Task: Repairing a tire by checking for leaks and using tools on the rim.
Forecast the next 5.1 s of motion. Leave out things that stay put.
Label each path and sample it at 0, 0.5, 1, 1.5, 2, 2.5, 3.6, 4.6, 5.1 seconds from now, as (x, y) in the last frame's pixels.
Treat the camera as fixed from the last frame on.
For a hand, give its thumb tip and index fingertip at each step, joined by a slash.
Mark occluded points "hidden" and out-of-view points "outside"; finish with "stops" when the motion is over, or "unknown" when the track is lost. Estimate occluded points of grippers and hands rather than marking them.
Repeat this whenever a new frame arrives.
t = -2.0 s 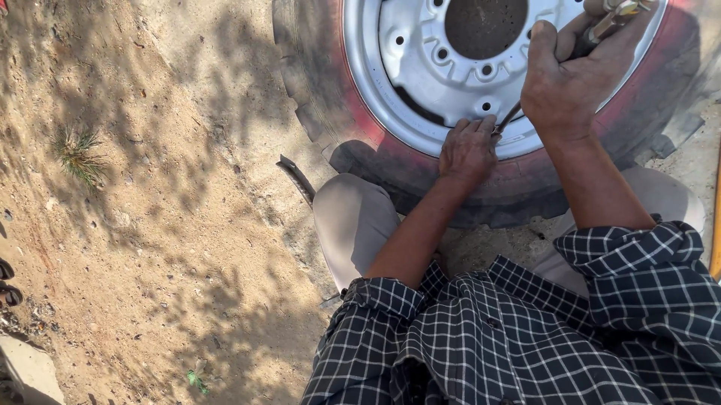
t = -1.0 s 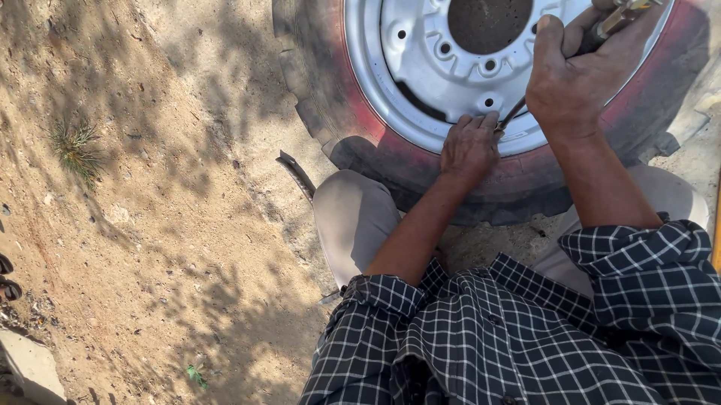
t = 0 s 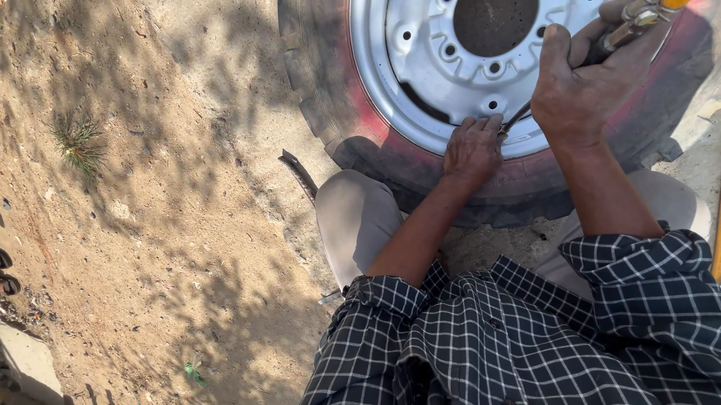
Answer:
air inflator wand with yellow hose: (604, 47) (604, 46) (603, 38) (598, 43) (601, 40) (598, 47) (609, 38) (608, 36) (597, 34)
right hand: (562, 48)/(656, 4) (561, 43)/outside (562, 41)/(663, 1) (557, 43)/outside (557, 41)/outside (557, 47)/(651, 4) (563, 45)/outside (559, 47)/(658, 6) (569, 30)/outside

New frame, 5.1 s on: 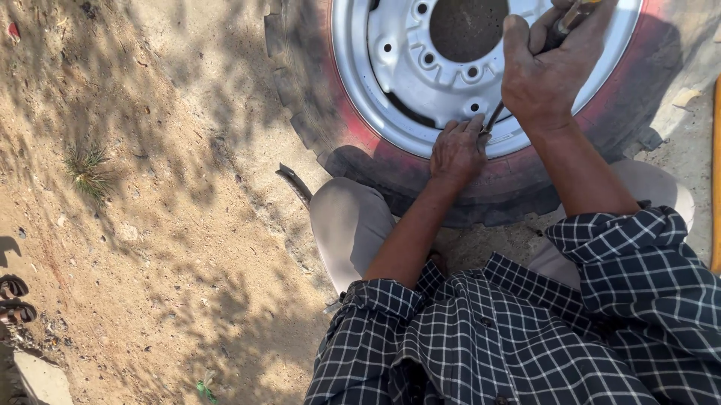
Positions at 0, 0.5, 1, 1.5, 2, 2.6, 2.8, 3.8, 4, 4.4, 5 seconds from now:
air inflator wand with yellow hose: (560, 30) outside (710, 186) (707, 98) (707, 98) (707, 98) (707, 98) hidden hidden hidden hidden
red dial tire pressure gauge: hidden outside outside outside (692, 132) (530, 24) (527, 32) (533, 13) (517, 44) stops
left hand: (487, 139)/(480, 114) (479, 128)/(470, 112) (498, 126)/(493, 119) (499, 101)/(494, 99) (503, 109)/(474, 73) (507, 86)/(487, 60) (507, 78)/(493, 64) (503, 77)/(509, 78) (502, 83)/(507, 82) (511, 82)/(499, 80) (507, 77)/(494, 77)
right hand: (532, 29)/outside outside outside outside unknown

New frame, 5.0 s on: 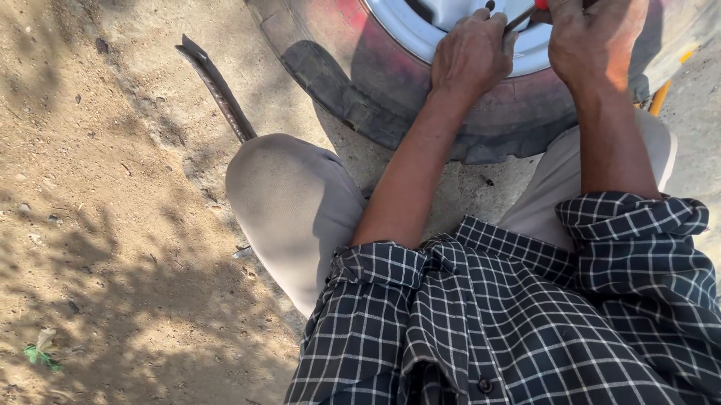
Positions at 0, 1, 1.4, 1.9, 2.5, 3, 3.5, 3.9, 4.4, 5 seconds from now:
red dial tire pressure gauge: (542, 4) outside outside outside outside outside outside (537, 3) (543, 1) outside
left hand: (515, 34)/(498, 28) (513, 45)/(498, 44) (511, 39)/(496, 36) (511, 37)/(495, 35) (510, 39)/(493, 38) (509, 37)/(492, 37) (509, 39)/(492, 38) (507, 38)/(491, 33) (508, 40)/(493, 34) (509, 43)/(495, 39)

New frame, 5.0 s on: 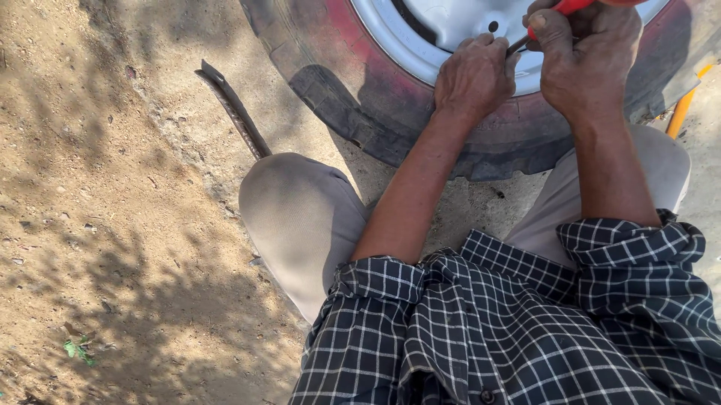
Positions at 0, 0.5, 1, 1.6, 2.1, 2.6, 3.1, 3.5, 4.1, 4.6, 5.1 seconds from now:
red dial tire pressure gauge: (569, 7) (538, 23) (535, 27) (562, 17) (533, 33) (538, 33) (576, 18) (575, 16) (528, 38) (529, 32) (533, 23)
left hand: (515, 56)/(502, 53) (513, 55)/(499, 49) (513, 56)/(497, 52) (514, 61)/(499, 56) (514, 60)/(498, 52) (514, 61)/(498, 55) (508, 73)/(503, 40) (520, 39)/(501, 47) (499, 48)/(493, 54) (500, 63)/(507, 40) (511, 60)/(511, 31)
right hand: (539, 18)/(540, 18) (540, 21)/(544, 13) (541, 19)/(539, 13) (537, 27)/(540, 26) (543, 24)/(538, 19) (545, 25)/(546, 18) (539, 29)/(542, 28) (536, 39)/(541, 33) (535, 34)/(534, 27) (542, 22)/(536, 23) (547, 13)/(545, 5)

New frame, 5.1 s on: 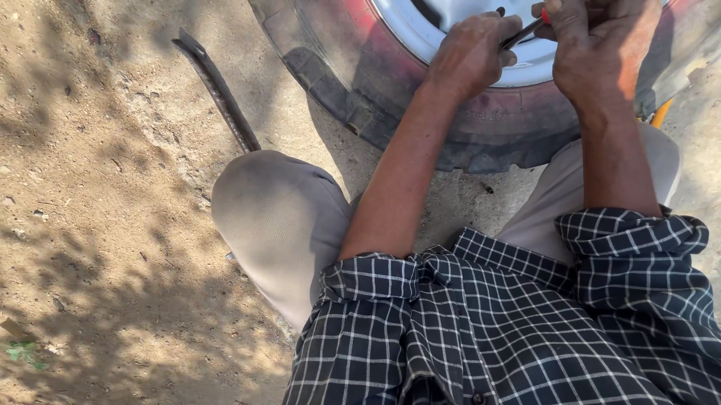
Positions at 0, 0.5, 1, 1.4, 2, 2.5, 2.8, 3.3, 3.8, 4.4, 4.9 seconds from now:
red dial tire pressure gauge: (546, 15) outside outside outside outside outside (580, 12) outside outside (541, 3) outside
left hand: (515, 57)/(518, 28) (510, 53)/(508, 30) (509, 33)/(512, 25) (516, 49)/(516, 33) (520, 44)/(522, 27) (507, 43)/(506, 34) (502, 68)/(505, 49) (491, 68)/(497, 32) (494, 65)/(506, 11) (496, 65)/(500, 28) (494, 64)/(499, 26)
right hand: (561, 5)/outside outside outside outside outside (571, 0)/outside (543, 25)/(554, 12) (526, 12)/(535, 6) (530, 10)/(538, 2) (531, 8)/(531, 5) (526, 5)/outside

